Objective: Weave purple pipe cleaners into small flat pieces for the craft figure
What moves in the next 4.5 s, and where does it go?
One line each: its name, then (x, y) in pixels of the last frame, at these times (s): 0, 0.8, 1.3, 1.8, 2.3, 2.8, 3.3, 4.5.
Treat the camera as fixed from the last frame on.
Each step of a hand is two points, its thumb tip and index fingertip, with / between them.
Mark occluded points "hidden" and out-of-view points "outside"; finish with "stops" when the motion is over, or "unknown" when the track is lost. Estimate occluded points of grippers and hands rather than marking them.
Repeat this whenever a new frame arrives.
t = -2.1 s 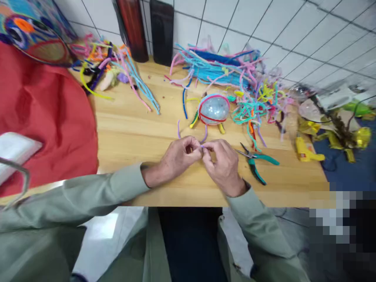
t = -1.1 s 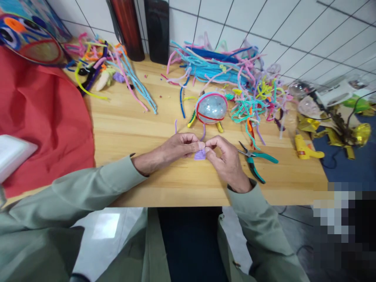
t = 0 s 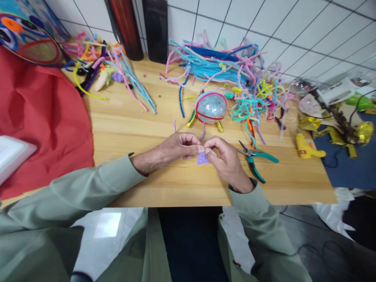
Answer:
left hand: (206, 151)/(198, 153) (206, 147)/(200, 152) (206, 145)/(199, 150) (202, 144)/(197, 150) (200, 136)/(193, 150) (204, 144)/(197, 150) stops
right hand: (205, 149)/(206, 153) (207, 148)/(206, 149) (204, 146)/(204, 148) (204, 146)/(203, 145) (204, 147)/(205, 150) (202, 147)/(204, 151) (200, 147)/(204, 150) (205, 144)/(201, 141)

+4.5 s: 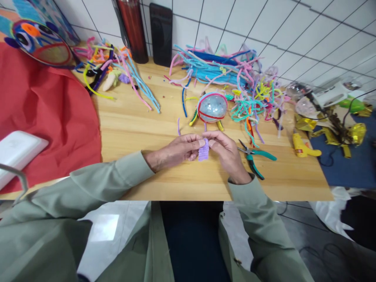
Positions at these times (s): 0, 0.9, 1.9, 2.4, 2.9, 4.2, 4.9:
small woven purple pipe cleaner piece: (204, 150) (204, 145) (200, 143) (198, 146) (203, 140) (208, 135) (202, 123)
left hand: (209, 141)/(200, 150) (206, 139)/(200, 144) (205, 135)/(200, 137) (206, 135)/(197, 142) (208, 139)/(199, 144) (201, 142)/(204, 142) (198, 127)/(194, 132)
right hand: (207, 141)/(203, 139) (207, 138)/(208, 139) (202, 142)/(204, 148) (201, 144)/(202, 145) (206, 139)/(207, 143) (205, 140)/(206, 146) (204, 139)/(206, 139)

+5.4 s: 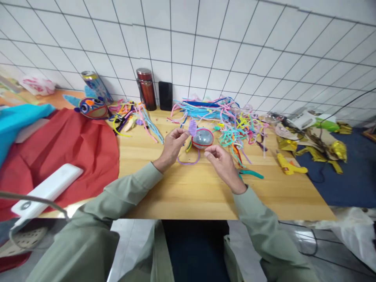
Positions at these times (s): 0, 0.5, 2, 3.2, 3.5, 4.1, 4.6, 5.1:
small woven purple pipe cleaner piece: (193, 128) (208, 122) (196, 126) (196, 130) stops
left hand: (192, 132)/(187, 136) (206, 127)/(202, 128) (195, 128)/(192, 129) (197, 131)/(194, 132) (196, 130)/(194, 132) (197, 130)/(194, 132) (197, 131)/(193, 133) (195, 132)/(193, 133)
right hand: (205, 152)/(205, 153) (209, 127)/(209, 129) (210, 134)/(208, 130) (209, 135)/(206, 132) (209, 135)/(206, 132) (209, 135)/(206, 132) (209, 135)/(206, 132) (214, 131)/(210, 130)

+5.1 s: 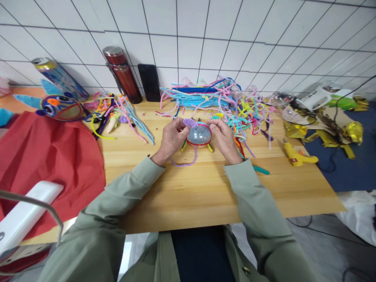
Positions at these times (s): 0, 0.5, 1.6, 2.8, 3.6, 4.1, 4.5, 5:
small woven purple pipe cleaner piece: (189, 123) (189, 122) (190, 123) (160, 161) (160, 161) (160, 161) hidden hidden
teal-handled pliers: (254, 168) (254, 168) (254, 168) (254, 168) (254, 168) (254, 168) (243, 172) (280, 174)
left hand: (189, 127)/(186, 130) (188, 127)/(187, 129) (190, 127)/(187, 128) (153, 150)/(154, 150) (170, 175)/(167, 151) (172, 169)/(163, 145) (174, 168)/(165, 146) (174, 168)/(167, 146)
right hand: (211, 125)/(206, 124) (206, 129)/(203, 126) (206, 130)/(203, 126) (216, 199)/(211, 194) (195, 186)/(190, 189) (211, 182)/(206, 182) (248, 184)/(247, 182) (281, 186)/(279, 187)

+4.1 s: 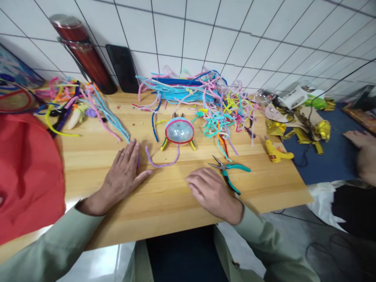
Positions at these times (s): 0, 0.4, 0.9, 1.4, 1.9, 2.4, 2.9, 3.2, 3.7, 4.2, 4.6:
small woven purple pipe cleaner piece: (139, 161) hidden hidden hidden hidden hidden (140, 155) (144, 156) (139, 154) (131, 150) (177, 164)
teal-handled pliers: (223, 168) (227, 170) (261, 171) (250, 151) (253, 154) stops
long straight purple pipe cleaner: (231, 145) (231, 145) hidden hidden hidden (280, 111) hidden (223, 166) (177, 152) (191, 154) (202, 159)
left hand: (151, 170)/(140, 143) (153, 168)/(144, 144) (153, 168)/(145, 144) (151, 168)/(146, 145) (154, 164)/(146, 145) (145, 157)/(144, 144) (131, 148)/(138, 150) (144, 164)/(147, 153) (134, 163)/(141, 152) (126, 149)/(132, 144) (180, 169)/(179, 154)
right hand: (192, 183)/(187, 183) (230, 182)/(230, 180) (261, 183)/(259, 183) (245, 151)/(243, 149) (230, 140)/(230, 142) (258, 113)/(257, 108) unknown

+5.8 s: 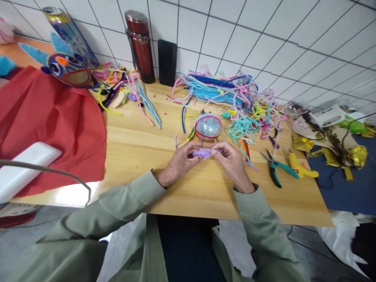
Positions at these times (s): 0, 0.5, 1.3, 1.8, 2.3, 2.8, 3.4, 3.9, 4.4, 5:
left hand: (205, 158)/(203, 148) (205, 157)/(203, 148) (206, 155)/(205, 152) (201, 153)/(204, 149) (199, 154)/(203, 154) (202, 155)/(203, 151) (200, 155)/(205, 151) (207, 157)/(210, 152) (203, 155)/(207, 148) (206, 157)/(207, 155)

